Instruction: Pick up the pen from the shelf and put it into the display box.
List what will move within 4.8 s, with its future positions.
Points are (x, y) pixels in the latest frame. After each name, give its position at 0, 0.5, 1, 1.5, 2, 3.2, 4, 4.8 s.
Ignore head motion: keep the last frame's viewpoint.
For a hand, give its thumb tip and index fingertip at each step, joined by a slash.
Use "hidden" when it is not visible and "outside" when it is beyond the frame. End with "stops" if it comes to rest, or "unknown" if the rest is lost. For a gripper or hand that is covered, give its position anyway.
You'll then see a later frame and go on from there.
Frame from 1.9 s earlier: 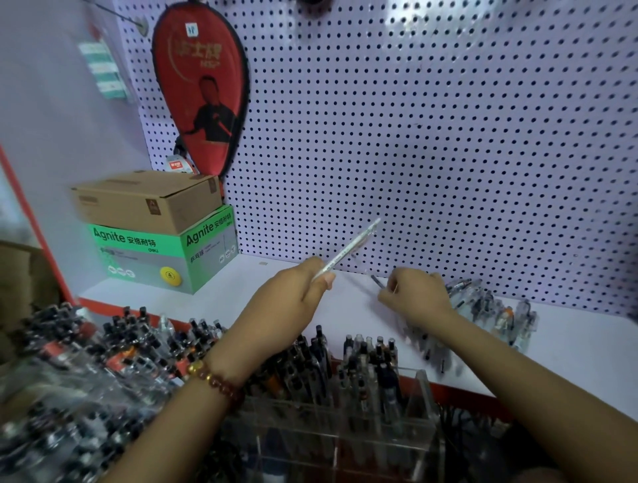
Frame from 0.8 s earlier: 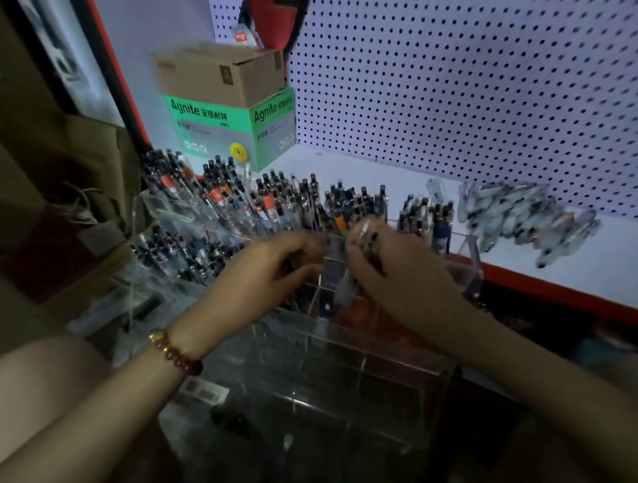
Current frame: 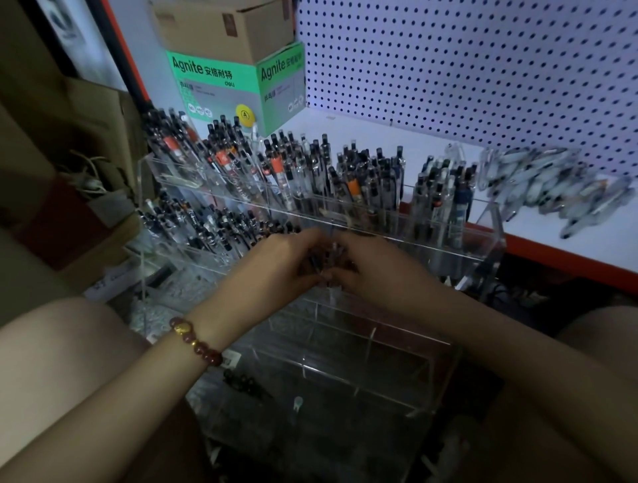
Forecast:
clear pen with white refill: hidden hidden hidden (460, 157) (462, 118) (360, 230) (338, 262) (334, 265)
left hand: (325, 278)/(333, 243) (332, 258)/(332, 240) (355, 193)/(335, 181) (460, 67)/(459, 79) (448, 82)/(454, 84) (342, 239)/(338, 212) (329, 251)/(330, 233) (323, 266)/(334, 236)
right hand: (320, 271)/(318, 238) (329, 264)/(324, 225) (474, 88)/(451, 102) (448, 167)/(480, 176) (463, 121)/(476, 136) (352, 193)/(360, 191) (324, 249)/(330, 236) (335, 272)/(321, 233)

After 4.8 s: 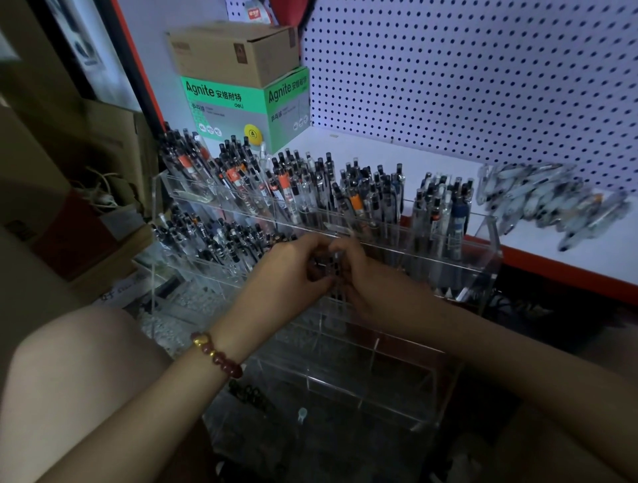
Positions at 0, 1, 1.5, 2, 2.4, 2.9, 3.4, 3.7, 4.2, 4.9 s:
clear pen with red label: hidden hidden hidden (506, 178) (542, 147) (496, 134) (484, 124) (531, 57) (453, 101) (398, 231)
clear pen with black clip: hidden hidden hidden hidden hidden hidden hidden (560, 64) (445, 90) (388, 224)
left hand: (328, 277)/(338, 248) (428, 124)/(406, 147) (519, 96)/(503, 120) (502, 117)/(489, 137) (501, 116)/(506, 130) (507, 120)/(515, 115) (490, 114)/(506, 114) (535, 42)/(555, 45) (433, 94)/(445, 89) (331, 270)/(325, 256)
right hand: (339, 283)/(326, 245) (522, 118)/(499, 124) (528, 188)/(505, 167) (521, 170)/(499, 167) (533, 147)/(532, 138) (524, 132)/(518, 118) (550, 148)/(538, 148) (544, 83)/(557, 94) (430, 166)/(413, 168) (363, 207)/(374, 222)

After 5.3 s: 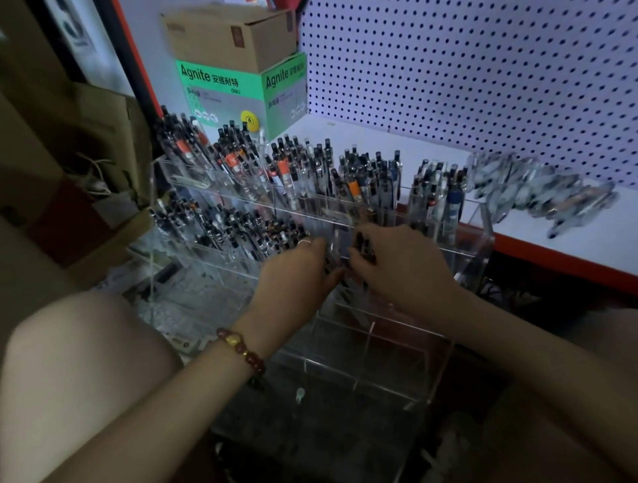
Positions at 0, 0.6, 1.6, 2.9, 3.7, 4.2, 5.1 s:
black-topped pen with red label: hidden hidden hidden hidden (529, 129) (471, 97) (450, 27)
left hand: (345, 260)/(324, 247) (356, 257)/(345, 239) (341, 250)/(335, 238) (486, 105)/(495, 107) (477, 114)/(485, 120) (476, 101)/(491, 87) (446, 48)/(483, 27)
right hand: (344, 239)/(358, 245) (356, 274)/(362, 269) (342, 257)/(344, 247) (514, 153)/(499, 149) (536, 126)/(536, 130) (462, 130)/(467, 133) (487, 106)/(483, 91)

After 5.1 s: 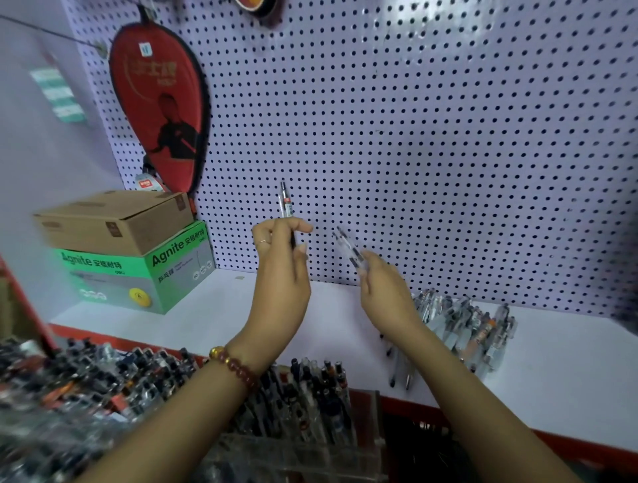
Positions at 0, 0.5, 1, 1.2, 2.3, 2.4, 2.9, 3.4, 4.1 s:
black-topped pen with red label: (290, 227) (293, 256) (165, 362) (137, 414) outside outside hidden hidden hidden
pair of clear black-topped pens: (357, 258) (287, 274) (163, 380) (135, 434) outside outside hidden hidden hidden
left hand: (296, 240)/(317, 228) (303, 262)/(303, 262) (179, 377)/(192, 370) (157, 422)/(145, 383) outside/(208, 472) outside/(211, 472) outside/(223, 474) outside/(206, 481) (290, 327)/(295, 342)
right hand: (365, 265)/(359, 249) (298, 312)/(290, 278) (177, 447)/(192, 419) outside/(168, 469) outside outside outside outside (378, 300)/(387, 299)

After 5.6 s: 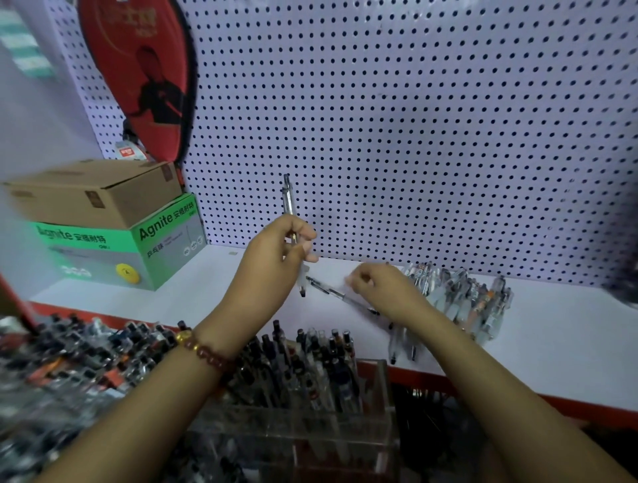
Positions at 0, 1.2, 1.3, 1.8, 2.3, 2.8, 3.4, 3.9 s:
black and clear gel pen: (294, 235) (246, 350) (256, 379) (249, 474) (251, 475) outside hidden hidden
black and clear gel pen: (341, 296) (272, 345) (280, 368) (274, 455) (269, 459) (274, 469) hidden hidden
left hand: (304, 237)/(315, 238) (267, 396)/(230, 359) (262, 425)/(223, 396) outside/(233, 458) outside/(226, 461) outside/(224, 462) outside/(235, 454) outside/(236, 482)
right hand: (345, 273)/(349, 285) (222, 406)/(224, 336) (215, 421)/(214, 382) (228, 444)/(264, 449) (220, 479)/(225, 428) outside/(248, 475) outside/(239, 448) outside

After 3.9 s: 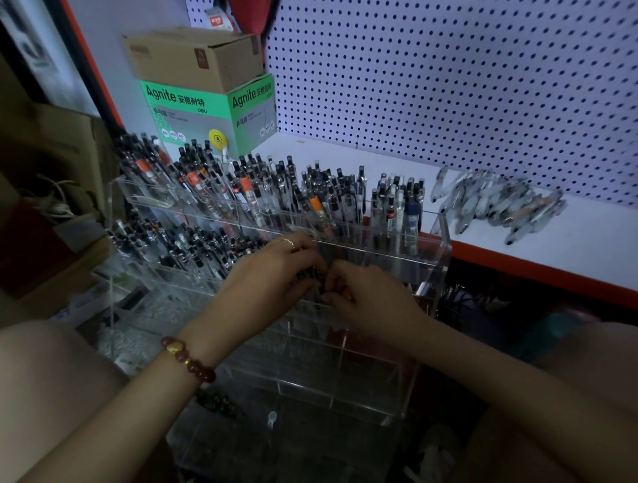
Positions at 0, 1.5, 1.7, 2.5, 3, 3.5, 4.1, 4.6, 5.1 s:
black pen with frosted grip: hidden (434, 163) (421, 128) (389, 130) (379, 116) (386, 73) (318, 213) (345, 258) (325, 294)
white translucent pen: hidden hidden hidden hidden (431, 141) (402, 67) (334, 210) (350, 261) (329, 301)
left hand: (312, 283)/(324, 269) (401, 119)/(411, 123) (401, 117)/(419, 108) (399, 112)/(410, 97) (392, 96)/(393, 64) (396, 81)/(406, 47) (328, 223)/(317, 168) (302, 283)/(314, 254) (308, 284)/(318, 256)
right hand: (322, 291)/(323, 282) (438, 165)/(438, 161) (414, 138)/(422, 137) (435, 176)/(444, 168) (446, 144)/(440, 140) (384, 95)/(399, 96) (304, 174)/(319, 188) (324, 254)/(336, 250) (310, 292)/(323, 280)

